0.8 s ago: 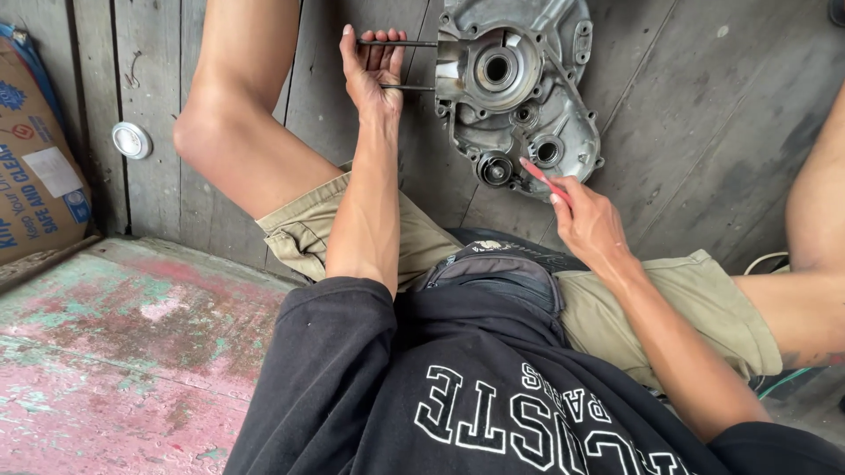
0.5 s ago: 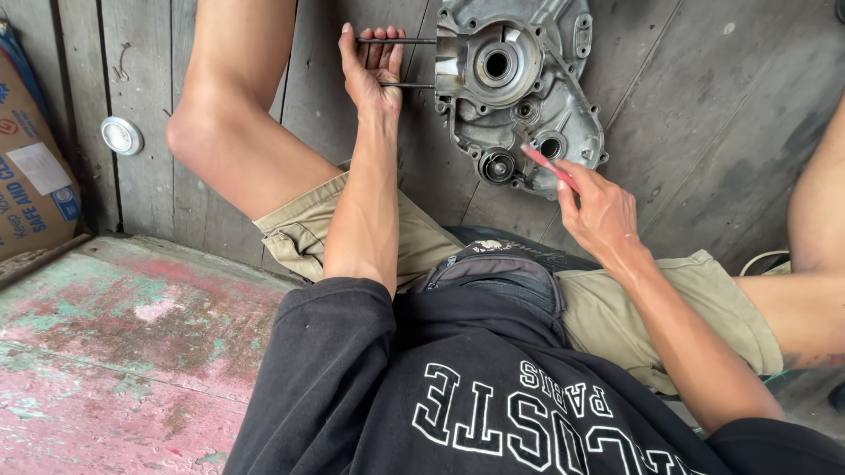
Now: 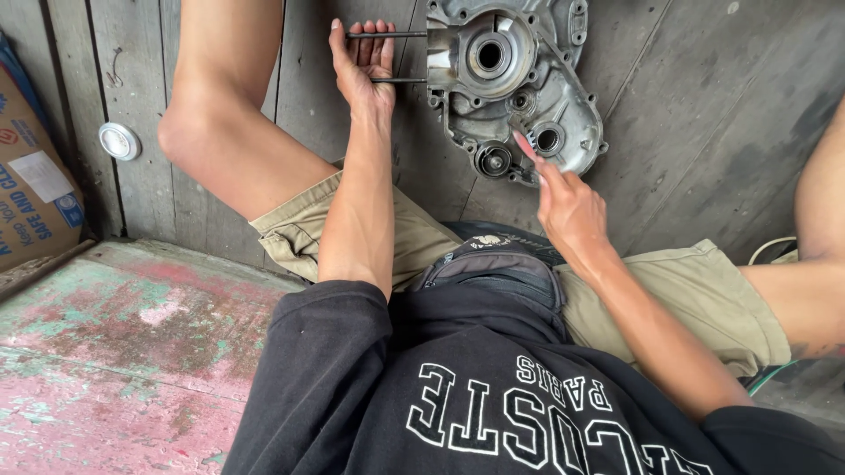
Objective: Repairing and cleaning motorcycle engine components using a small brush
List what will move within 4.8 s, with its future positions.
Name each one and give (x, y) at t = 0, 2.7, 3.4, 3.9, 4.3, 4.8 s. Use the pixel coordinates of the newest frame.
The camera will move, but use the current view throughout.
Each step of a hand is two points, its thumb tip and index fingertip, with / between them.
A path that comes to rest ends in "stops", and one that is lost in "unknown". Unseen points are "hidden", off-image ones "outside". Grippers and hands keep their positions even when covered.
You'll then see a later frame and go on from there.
small red-handled brush: (533, 156) (504, 84) (523, 49) (510, 70) (517, 62) (507, 62)
left hand: (332, 27)/(355, 30) outside outside outside outside (357, 40)/(338, 36)
right hand: (547, 183)/(540, 162) (518, 100)/(517, 94) (530, 85)/(522, 81) (522, 101)/(516, 93) (528, 88)/(520, 79) (522, 98)/(518, 77)

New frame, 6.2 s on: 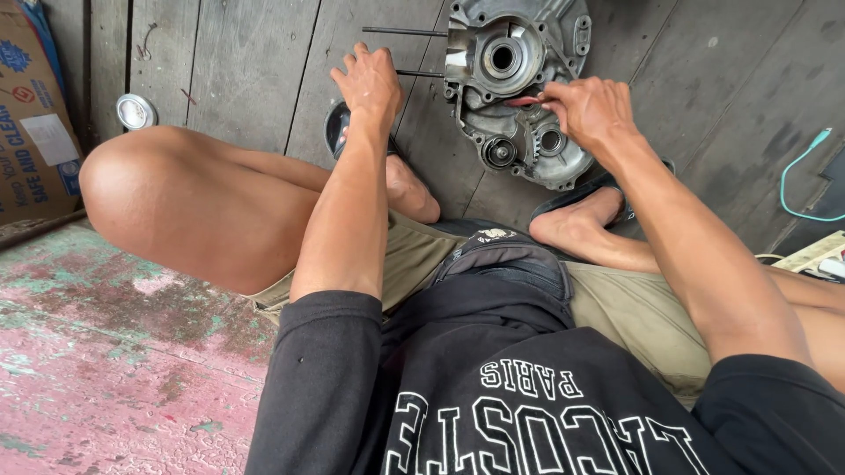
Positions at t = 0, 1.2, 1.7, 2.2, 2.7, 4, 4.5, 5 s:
small red-handled brush: (531, 100) (534, 111) (568, 111) (558, 92) (561, 86) (545, 72) (556, 89) (540, 48)
right hand: (554, 101)/(551, 99) (554, 117)/(552, 111) (581, 120)/(578, 120) (564, 111)/(565, 114) (568, 108)/(566, 108) (553, 94)/(556, 97) (562, 107)/(563, 110) (547, 65)/(546, 71)

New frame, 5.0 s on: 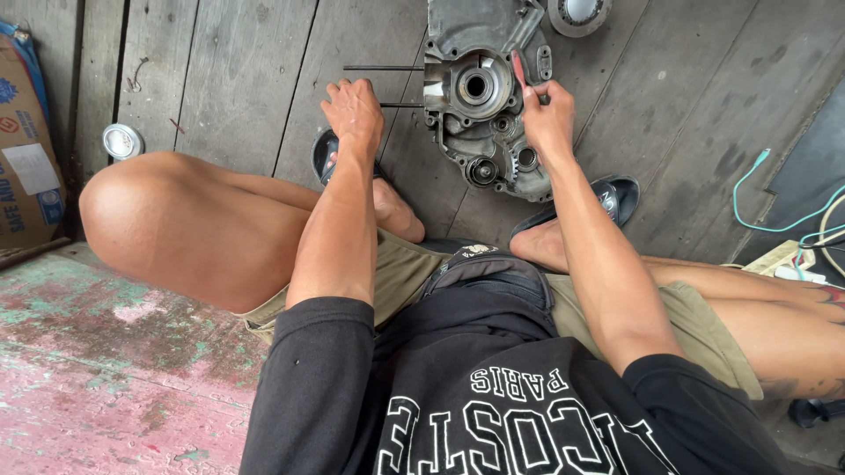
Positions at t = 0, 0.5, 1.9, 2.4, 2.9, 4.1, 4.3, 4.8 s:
small red-handled brush: (522, 77) (534, 127) (578, 123) (806, 105) (821, 113) (661, 106) (696, 101) (718, 126)
toothed metal clutch plate ring: (578, 9) (578, 9) outside outside hidden hidden hidden hidden
left hand: (360, 106)/(365, 104) (360, 101)/(364, 101) (537, 11)/outside outside outside outside outside outside
right hand: (528, 92)/(527, 98) (542, 140)/(536, 145) (572, 139)/(579, 131) (817, 127)/(810, 100) (813, 149)/outside (705, 129)/(712, 151) (727, 146)/(730, 138) (754, 169)/(755, 151)

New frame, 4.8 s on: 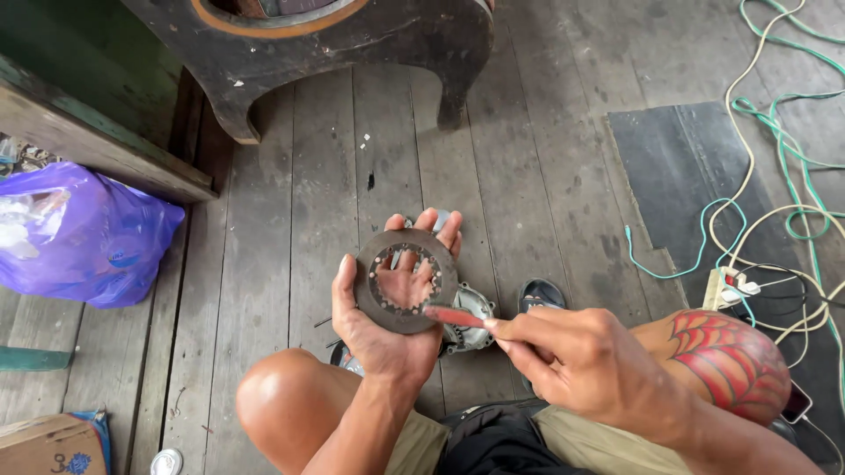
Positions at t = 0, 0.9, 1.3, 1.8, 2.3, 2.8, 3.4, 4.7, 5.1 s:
small red-handled brush: (475, 321) (490, 272) (507, 304) (478, 277) (456, 324) (467, 326) (495, 288) (455, 317) (469, 311)
toothed metal clutch plate ring: (405, 280) (440, 299) (419, 290) (411, 289) (395, 280) (397, 280) (403, 279) (422, 276) (425, 278)
left hand: (347, 257)/(397, 220) (387, 269)/(450, 233) (367, 267)/(425, 224) (356, 264)/(417, 223) (343, 263)/(397, 219) (342, 265)/(399, 216) (352, 260)/(400, 219) (372, 246)/(416, 212) (379, 248)/(424, 212)
right hand: (517, 331)/(501, 325) (513, 299)/(504, 287) (525, 325)/(512, 309) (498, 304)/(488, 291) (491, 335)/(478, 327) (505, 338)/(496, 335) (515, 322)/(504, 308) (470, 334)/(464, 330) (484, 331)/(477, 322)

